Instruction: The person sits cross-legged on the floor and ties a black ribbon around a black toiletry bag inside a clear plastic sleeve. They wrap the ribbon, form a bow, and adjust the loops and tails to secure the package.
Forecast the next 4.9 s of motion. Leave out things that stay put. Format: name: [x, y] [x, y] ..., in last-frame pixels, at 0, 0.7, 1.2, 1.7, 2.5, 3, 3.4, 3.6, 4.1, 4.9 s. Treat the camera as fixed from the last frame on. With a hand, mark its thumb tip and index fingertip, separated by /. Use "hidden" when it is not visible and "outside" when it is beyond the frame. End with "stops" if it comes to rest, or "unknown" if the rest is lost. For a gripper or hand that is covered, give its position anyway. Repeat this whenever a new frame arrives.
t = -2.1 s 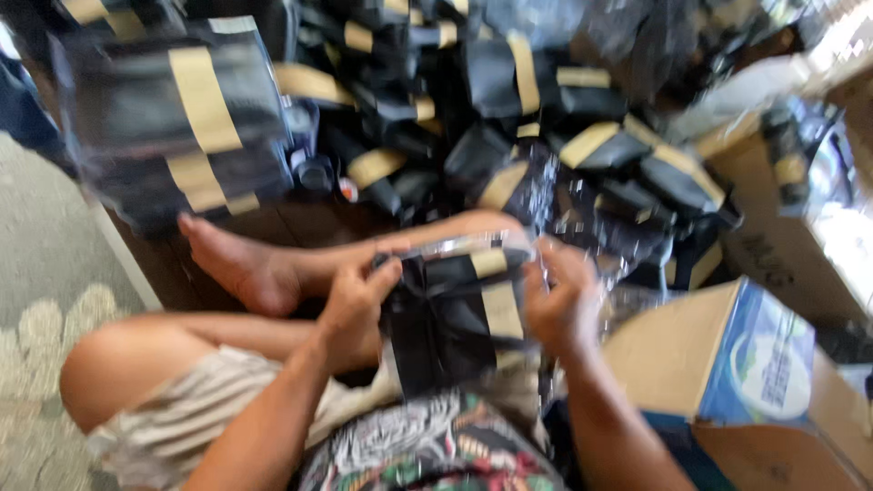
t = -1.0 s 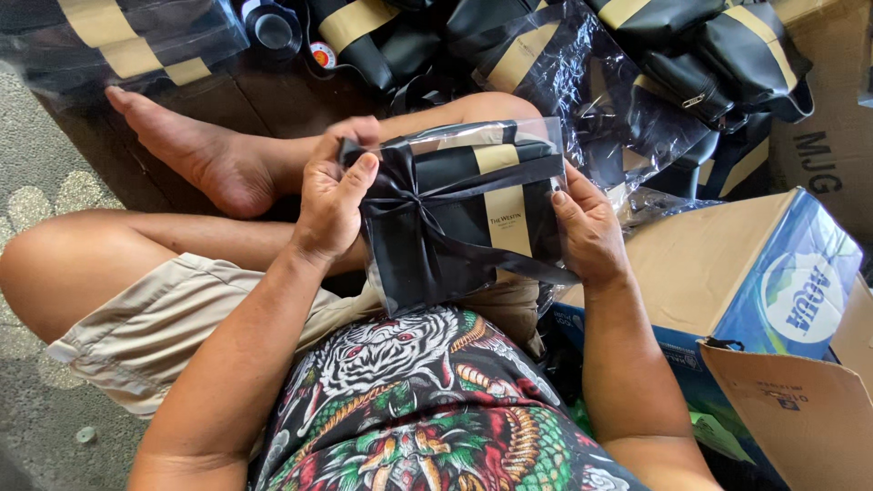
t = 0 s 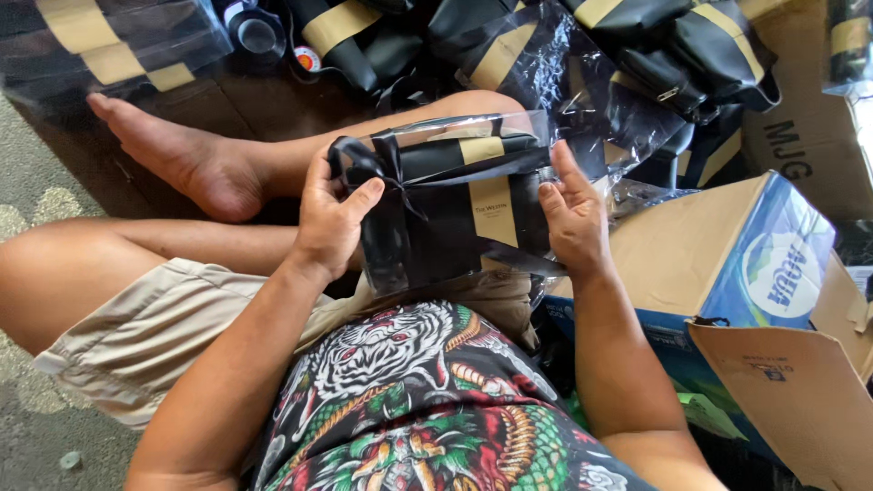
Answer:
black toiletry bag in clear sleeve with ribbon bow: [450, 205] [461, 204] [452, 203] [507, 0] [868, 16] hidden hidden hidden hidden hidden
black toiletry bag with gold band in clear sleeve: outside outside outside outside outside outside outside [133, 5] [330, 26] [464, 165]
left hand: [377, 180]/[354, 147] [368, 182]/[352, 142] [345, 173]/[338, 132] outside [396, 134]/[393, 134] [136, 55]/[91, 63] outside [45, 80]/[12, 95] [186, 122]/[124, 80] [380, 153]/[368, 135]
right hand: [544, 187]/[560, 144] [403, 197]/[402, 206] [560, 215]/[547, 204] [598, 121]/[584, 114] outside outside/[280, 37] [122, 45]/[126, 113] outside [452, 10]/outside [522, 250]/[532, 245]

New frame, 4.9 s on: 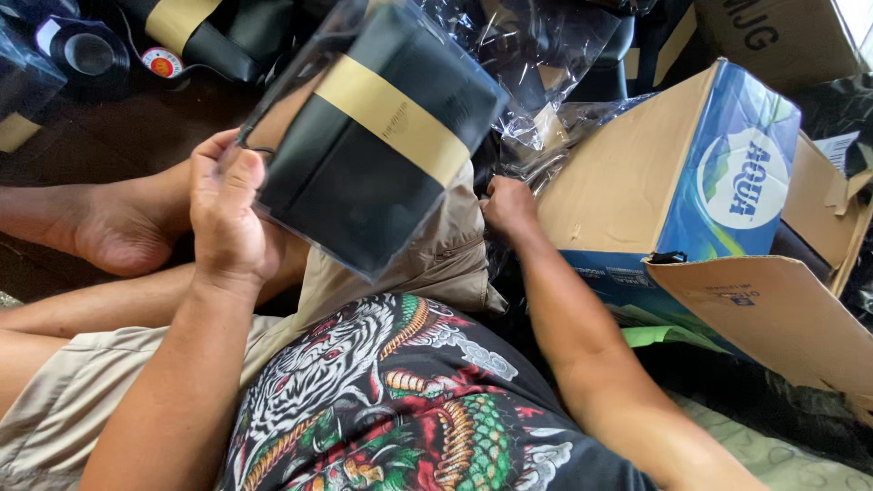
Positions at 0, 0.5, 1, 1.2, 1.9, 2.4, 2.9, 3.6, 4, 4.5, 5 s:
black toiletry bag with gold band in clear sleeve: [375, 136] [391, 149] [364, 162] [364, 162] [364, 162] [364, 162] [364, 162] [364, 162] [364, 162] [371, 156] [378, 152]
black satin ribbon: hidden [586, 101] [417, 127] [373, 167] [302, 141] [248, 211] [274, 208] [274, 172] [351, 175] [352, 186] [351, 212]
left hand: [252, 157]/[236, 138] [297, 146]/[226, 112] [367, 197]/[337, 137] [337, 149]/[340, 147] outside outside outside outside [203, 131]/[201, 140] [327, 154]/[283, 181] [320, 156]/[304, 164]
right hand: [479, 203]/[490, 195] [687, 32]/[643, 53] [393, 143]/[407, 135] [370, 192]/[369, 174] [591, 168]/[614, 138] [531, 257]/[537, 266] [510, 251]/[509, 250] [525, 216]/[500, 215] [514, 267]/[497, 271] [461, 268]/[456, 249] [416, 304]/[387, 278]

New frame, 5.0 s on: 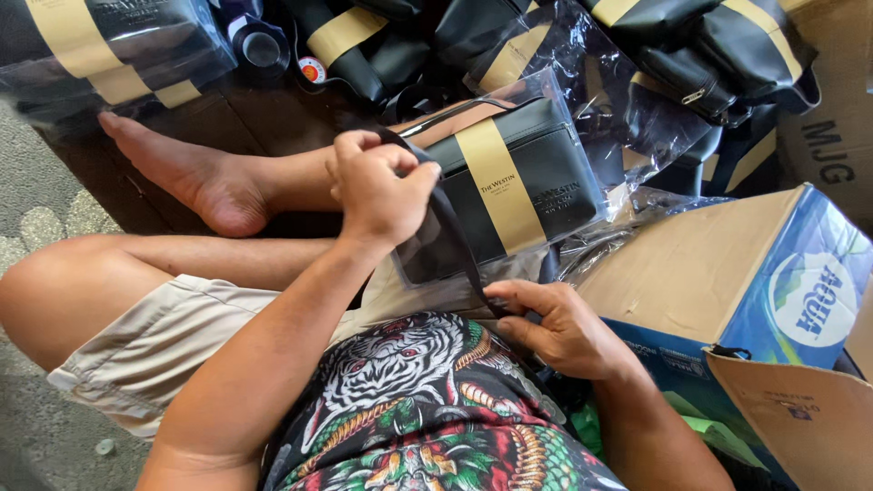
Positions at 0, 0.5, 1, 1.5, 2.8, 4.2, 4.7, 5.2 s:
black toiletry bag with gold band in clear sleeve: [491, 180] [493, 175] [485, 202] [484, 198] [486, 259] [495, 199] [495, 214] [501, 223]
black satin ribbon: [450, 225] [435, 206] [434, 210] [437, 213] [417, 194] [459, 100] [481, 121] [457, 164]
left hand: [431, 172]/[415, 175] [418, 158]/[402, 147] [414, 171]/[394, 141] [408, 175]/[386, 150] [408, 191]/[403, 129] [440, 156]/[424, 168] [439, 165]/[418, 177] [459, 177]/[437, 185]
right hand: [493, 321]/[471, 291] [487, 299]/[491, 303] [477, 285]/[488, 299] [487, 279]/[487, 285] outside outside outside outside

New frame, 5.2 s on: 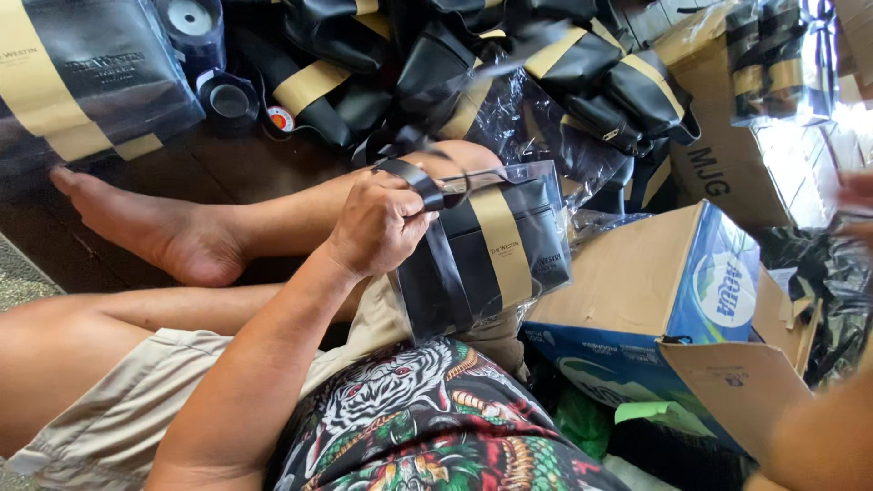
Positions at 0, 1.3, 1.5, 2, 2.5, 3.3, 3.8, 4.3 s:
black toiletry bag with gold band in clear sleeve: [482, 252] [478, 242] [480, 246] [481, 252] [470, 252] [484, 246] [471, 235] [495, 219]
black satin ribbon: [434, 202] [462, 225] [464, 239] [450, 238] [438, 234] [421, 213] [426, 206] [426, 230]
left hand: [436, 213]/[417, 222] [436, 218]/[418, 224] [430, 218]/[415, 229] [420, 220]/[412, 227] [409, 217]/[422, 197] [428, 221]/[405, 229] [412, 214]/[397, 227] [427, 234]/[413, 244]
right hand: [823, 223]/[825, 180] [609, 353]/[601, 349] [595, 392]/[591, 378] [628, 488]/[599, 446] outside [442, 250]/[431, 220] [450, 211]/[440, 202] [457, 265]/[444, 242]

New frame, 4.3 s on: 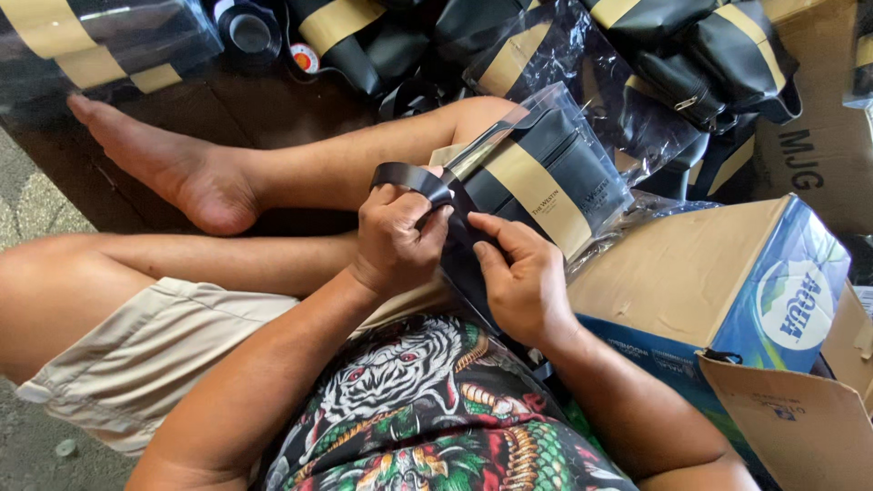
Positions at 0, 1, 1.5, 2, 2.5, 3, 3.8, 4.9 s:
black satin ribbon: [450, 202] [445, 205] [435, 185] [419, 196] [437, 205] [438, 204] [445, 209] [448, 217]
left hand: [451, 206]/[434, 217] [438, 206]/[417, 222] [455, 187]/[446, 202] [450, 210]/[389, 165] [443, 217]/[415, 217] [434, 201]/[413, 218] [446, 221]/[424, 224] [454, 249]/[434, 224]
right hand: [480, 245]/[469, 218] [488, 253]/[469, 226] [478, 267]/[457, 233] [476, 262]/[454, 230] [477, 259]/[458, 230] [479, 259]/[462, 228] [473, 256]/[468, 227] [476, 249]/[466, 237]

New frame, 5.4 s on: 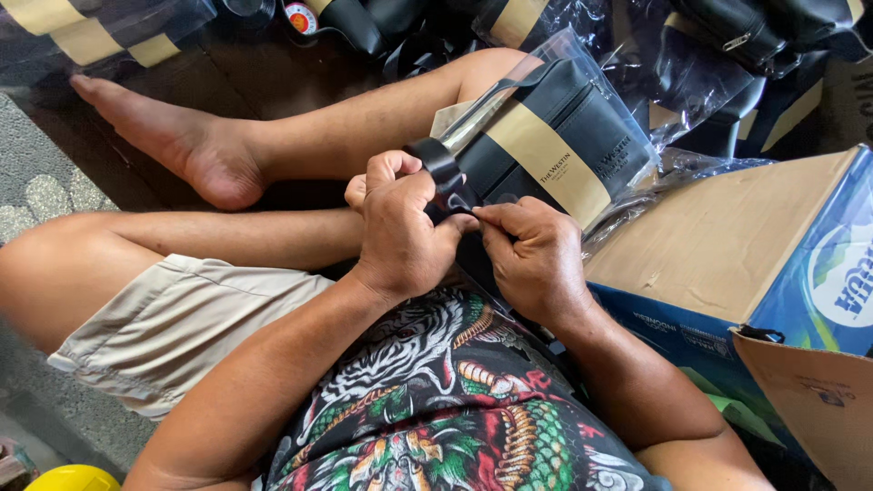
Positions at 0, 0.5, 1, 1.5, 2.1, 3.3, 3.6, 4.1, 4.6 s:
black toiletry bag with gold band in clear sleeve: [543, 153] [542, 152] [548, 154] [554, 162] [537, 174] stops
black satin ribbon: [453, 191] [454, 194] [467, 197] [484, 186] [461, 212] [472, 207] [478, 202] [486, 198] [489, 200]
left hand: [464, 224]/[438, 211] [454, 212]/[437, 206] [466, 192]/[455, 202] [471, 226]/[480, 203] [491, 231]/[482, 223] [501, 227]/[488, 176] [504, 227]/[488, 206] [513, 220]/[496, 213] [509, 217]/[488, 212]
right hand: [479, 221]/[472, 212] [479, 226]/[472, 196] [490, 227]/[485, 197] [506, 230]/[492, 216] [514, 238]/[506, 221] [528, 219]/[515, 223] [524, 237]/[516, 236] [520, 244]/[514, 236] [531, 245]/[524, 235]

